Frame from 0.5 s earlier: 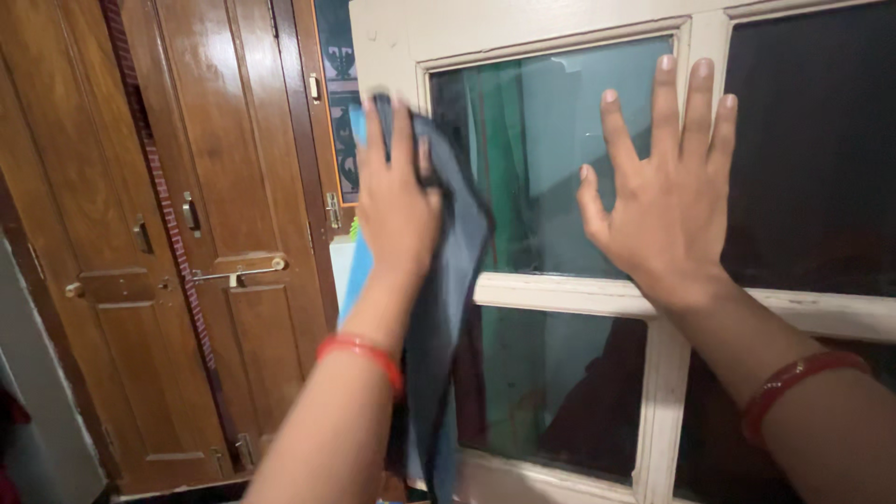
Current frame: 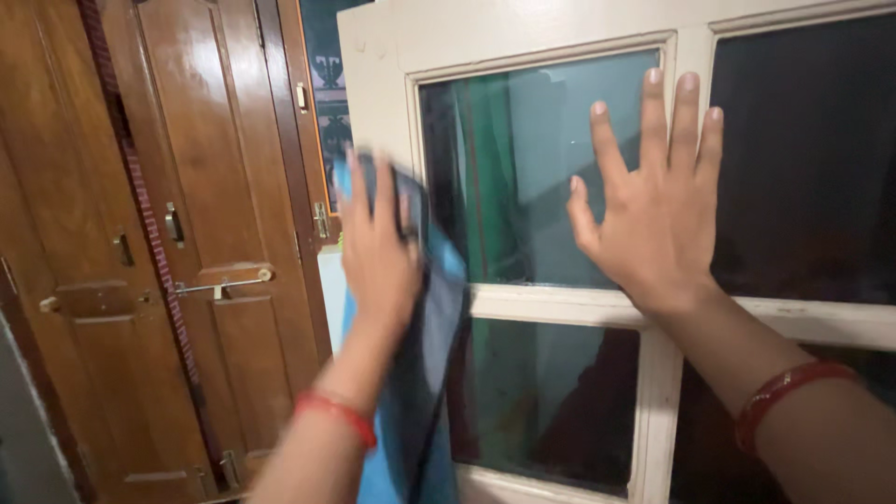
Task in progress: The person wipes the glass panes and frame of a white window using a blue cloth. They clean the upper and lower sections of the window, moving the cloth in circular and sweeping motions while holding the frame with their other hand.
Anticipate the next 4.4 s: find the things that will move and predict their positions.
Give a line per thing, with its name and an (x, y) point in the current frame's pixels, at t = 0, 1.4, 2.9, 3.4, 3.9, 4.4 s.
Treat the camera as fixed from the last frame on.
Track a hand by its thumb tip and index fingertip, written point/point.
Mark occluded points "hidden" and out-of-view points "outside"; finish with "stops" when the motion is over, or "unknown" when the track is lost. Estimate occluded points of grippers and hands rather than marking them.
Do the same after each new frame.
blue cloth: (417, 343) (443, 455) (439, 463) (410, 289) (423, 417) (428, 408)
left hand: (405, 205)/(382, 155) (434, 341)/(413, 300) (425, 366)/(408, 327) (416, 159)/(391, 108) (401, 287)/(381, 251) (413, 299)/(394, 257)
right hand: (580, 183)/(601, 113) (599, 229)/(635, 159) (602, 231)/(634, 163) (600, 230)/(631, 163) (600, 231)/(632, 163) (601, 237)/(635, 166)

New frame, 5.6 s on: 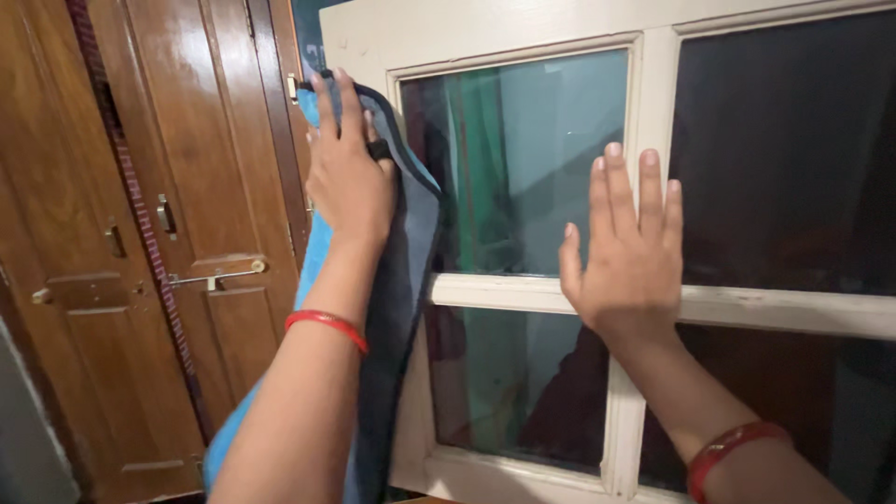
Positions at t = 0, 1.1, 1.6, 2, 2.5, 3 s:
blue cloth: (385, 273) (414, 381) (377, 257) (423, 425) (383, 267) (434, 397)
left hand: (373, 137)/(344, 80) (399, 291)/(383, 246) (369, 143)/(349, 66) (401, 343)/(381, 305) (379, 154)/(357, 97) (411, 294)/(392, 252)

